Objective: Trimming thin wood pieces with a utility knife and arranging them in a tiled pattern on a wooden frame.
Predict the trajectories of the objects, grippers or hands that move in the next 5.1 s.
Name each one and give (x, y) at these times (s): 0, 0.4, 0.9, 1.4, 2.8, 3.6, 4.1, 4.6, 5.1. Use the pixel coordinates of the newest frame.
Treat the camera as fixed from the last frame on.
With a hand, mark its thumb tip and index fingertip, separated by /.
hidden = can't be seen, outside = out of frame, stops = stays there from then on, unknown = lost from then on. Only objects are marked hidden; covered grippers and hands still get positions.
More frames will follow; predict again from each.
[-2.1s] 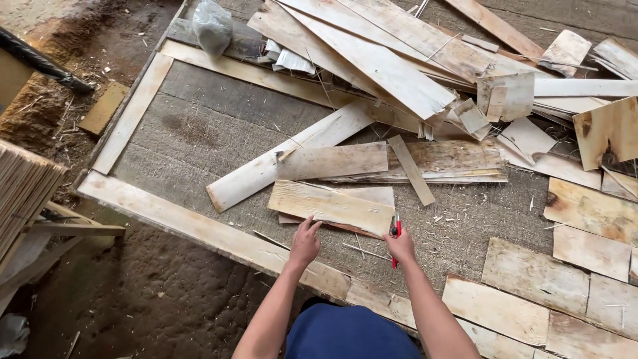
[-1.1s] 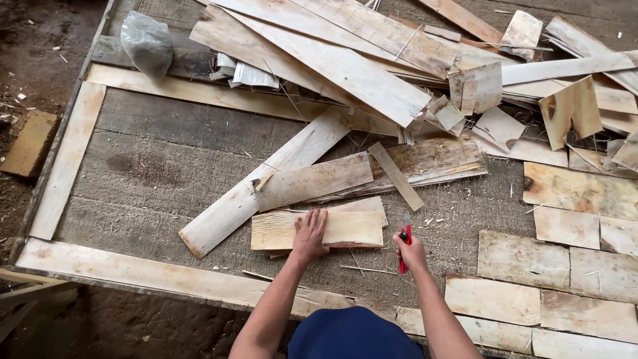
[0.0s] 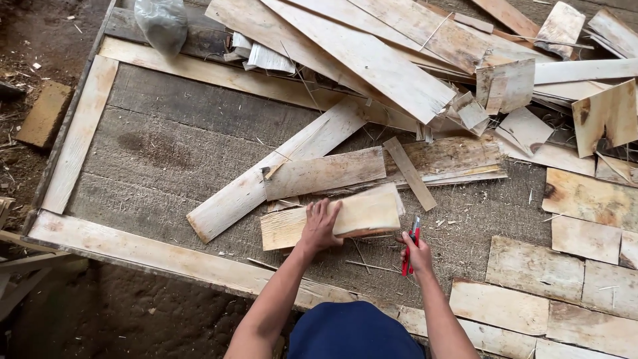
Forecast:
red utility knife: (411, 248) (405, 247) (407, 250) (408, 243) (407, 247) (465, 304) (467, 315) (451, 312) (466, 318)
yellowish veneer piece with bark edge: (330, 218) (331, 201) (340, 201) (323, 174) stops
pinkish speckled veneer piece: (338, 214) (338, 199) (346, 200) (336, 176) stops
long white veneer strip: (276, 170) (276, 170) (276, 170) (276, 170) (226, 144) (327, 256) (333, 259) (332, 258) (343, 266)
left hand: (338, 240)/(340, 202) (344, 223)/(339, 184) (357, 225)/(352, 184) (342, 199)/(340, 152) (201, 149)/(202, 150) (315, 236)/(312, 236) (333, 264)/(331, 239) (323, 283)/(336, 244) (332, 291)/(345, 252)
right hand: (401, 235)/(400, 239) (399, 234)/(397, 238) (399, 237)/(398, 242) (400, 231)/(399, 235) (396, 239)/(396, 241) (453, 295)/(453, 290) (451, 304)/(451, 300) (439, 304)/(440, 296) (456, 309)/(456, 304)

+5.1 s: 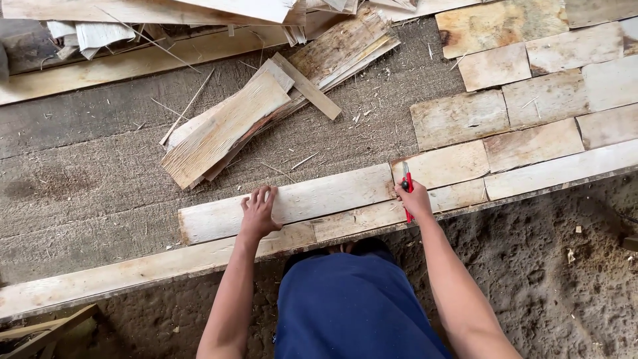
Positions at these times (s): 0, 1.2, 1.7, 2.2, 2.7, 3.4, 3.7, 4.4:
red utility knife: (408, 191) (408, 193) (408, 193) (406, 188) (394, 173) (346, 86) (345, 88) (313, 121)
yellowish veneer piece with bark edge: (225, 130) (225, 130) (225, 130) (225, 130) (225, 130) (225, 130) (225, 130) (185, 118)
pinkish speckled veneer piece: (241, 125) (241, 125) (241, 125) (241, 125) (241, 125) (241, 125) (241, 125) (209, 121)
long white veneer strip: (287, 203) (289, 203) (289, 205) (287, 202) (263, 194) (222, 185) (219, 162) (200, 176)
narrow short wood strip: (306, 86) (306, 86) (306, 86) (306, 86) (306, 86) (306, 86) (306, 86) (271, 114)
stack of stained veneer pieces: (323, 67) (323, 67) (323, 67) (323, 67) (323, 67) (323, 69) (327, 69) (295, 102)
left hand: (280, 229)/(275, 189) (281, 221)/(276, 191) (281, 221)/(276, 192) (281, 214)/(274, 186) (261, 180)/(257, 182) (226, 150)/(214, 136) (239, 137)/(216, 106) (203, 147)/(180, 120)
right hand: (395, 188)/(397, 185) (397, 191)/(397, 186) (397, 191)/(398, 186) (395, 183)/(396, 181) (380, 166)/(383, 164) (329, 71)/(342, 85) (327, 68)/(348, 83) (300, 105)/(310, 116)

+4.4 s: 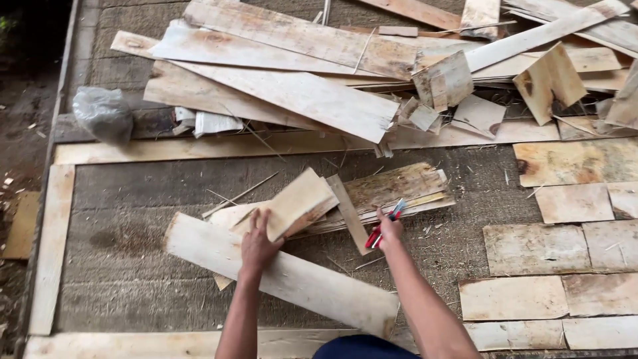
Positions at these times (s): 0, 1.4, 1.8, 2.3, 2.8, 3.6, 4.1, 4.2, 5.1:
red utility knife: (385, 224) (381, 251) (379, 255) (379, 256) (386, 256) (384, 256) (382, 240) (391, 236) (496, 275)
yellowish veneer piece with bark edge: (279, 216) (189, 222) stops
pinkish speckled veneer piece: (294, 216) (252, 200) (259, 222) (290, 221) stops
long white veneer strip: (281, 275) (255, 248) (246, 279) (265, 281) (255, 260) (246, 256) stops
tan veneer piece with dark corner knot: (254, 215) (254, 215) (254, 215) (254, 215) (240, 221) (212, 189) (251, 197) (275, 216) (475, 317)
narrow short wood strip: (349, 214) (309, 221) stops
stack of stained veneer pieces: (367, 200) (329, 202) stops
left hand: (285, 241)/(269, 212) (224, 217)/(231, 202) (240, 243)/(231, 223) (256, 242)/(254, 230) (251, 243)/(242, 205) (246, 193)/(206, 168) (289, 195)/(254, 156) (314, 215)/(290, 171) (444, 271)/(434, 251)
right hand: (376, 209)/(381, 218) (371, 242)/(370, 244) (364, 245)/(363, 251) (362, 245)/(362, 250) (371, 246)/(371, 250) (368, 246)/(368, 247) (371, 229)/(368, 230) (380, 221)/(375, 222) (483, 258)/(489, 263)

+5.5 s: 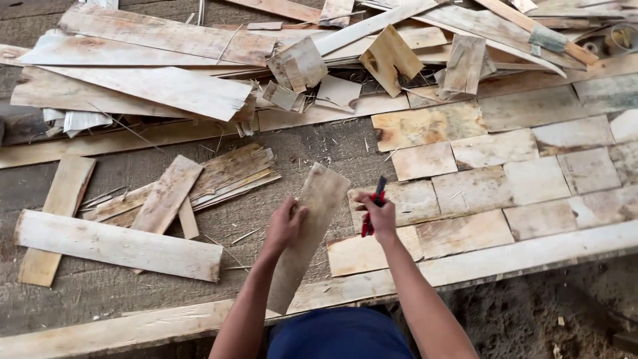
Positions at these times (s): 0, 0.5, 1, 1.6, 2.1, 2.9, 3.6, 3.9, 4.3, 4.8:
red utility knife: (373, 207) (404, 159) (401, 153) (390, 140) (380, 150) (310, 161) (380, 184) (394, 178) (407, 164) (405, 164)
tan veneer piece with dark corner knot: (306, 237) (296, 222) (299, 201) (292, 207) (282, 208) (274, 222) (314, 170) (331, 168) (345, 151) (346, 149)
left hand: (306, 211)/(300, 208) (273, 211)/(275, 211) (278, 204)/(281, 205) (273, 208)/(276, 211) (256, 212)/(260, 214) (244, 241)/(245, 240) (279, 221)/(269, 212) (291, 205)/(267, 201) (306, 189)/(285, 182) (311, 191)/(287, 178)
right hand: (358, 195)/(360, 196) (395, 155)/(397, 158) (394, 151)/(398, 155) (382, 146)/(384, 146) (377, 157)/(377, 155) (303, 177)/(302, 170) (365, 180)/(373, 183) (377, 175)/(384, 175) (393, 163)/(395, 160) (395, 165)/(395, 162)

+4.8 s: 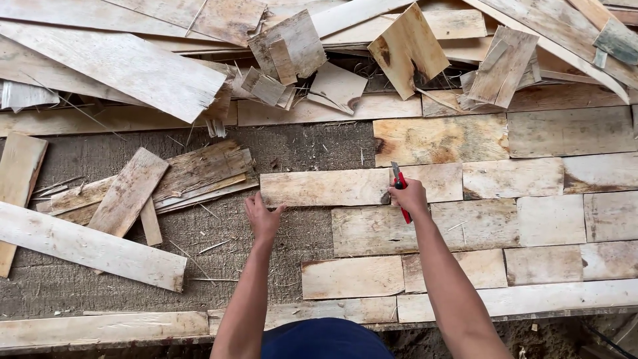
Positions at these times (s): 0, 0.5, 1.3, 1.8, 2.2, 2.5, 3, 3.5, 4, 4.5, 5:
red utility knife: (401, 191) (400, 192) (401, 192) (402, 192) (401, 192) (401, 192) (402, 192) (402, 192) (373, 199) (294, 236) (274, 242)
tan veneer piece with dark corner knot: (326, 188) (325, 189) (326, 189) (326, 189) (326, 190) (326, 189) (326, 189) (326, 189) (292, 201) (215, 259) (214, 260)
left hand: (288, 212)/(261, 195) (286, 212)/(259, 193) (283, 212)/(262, 193) (283, 212)/(263, 194) (282, 212)/(263, 193) (282, 214)/(263, 195) (282, 212)/(264, 194) (281, 212)/(262, 195) (249, 225)/(225, 215) (179, 288)/(148, 289) (259, 260)/(263, 236)
right hand: (389, 192)/(390, 185) (390, 191)/(390, 185) (391, 191)/(389, 186) (390, 191)/(389, 186) (390, 191)/(390, 186) (391, 191)/(390, 185) (390, 191)/(390, 186) (391, 191)/(391, 185) (358, 195)/(362, 190) (278, 235)/(282, 230) (265, 253)/(278, 249)

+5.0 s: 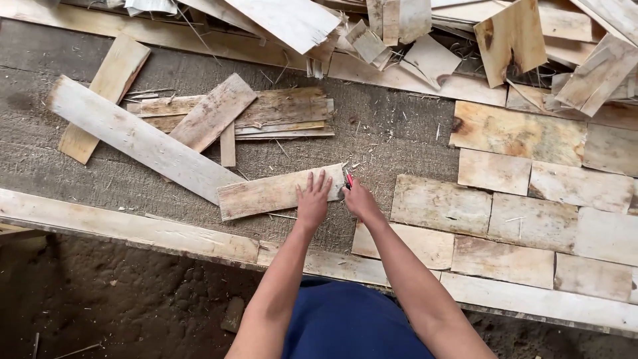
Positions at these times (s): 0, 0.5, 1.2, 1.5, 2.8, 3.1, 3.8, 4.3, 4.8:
red utility knife: (349, 183) (345, 181) (349, 208) (354, 198) (348, 211) (367, 227) (394, 214) (408, 217) (406, 222)
tan veneer piece with dark corner knot: (282, 191) (281, 190) (280, 190) (280, 190) (280, 189) (280, 192) (317, 209) (326, 227) (326, 241)
left hand: (324, 201)/(332, 181) (326, 201)/(331, 181) (324, 199)/(331, 179) (326, 200)/(331, 178) (323, 197)/(333, 177) (326, 204)/(329, 175) (360, 229)/(365, 190) (342, 214)/(350, 209) (326, 231)/(318, 224)
right hand: (340, 191)/(348, 193) (337, 190)/(346, 188) (345, 219)/(353, 222) (347, 206)/(354, 212) (343, 221)/(351, 224) (358, 215)/(359, 223) (378, 210)/(385, 210) (392, 211)/(396, 211) (391, 219)/(397, 221)

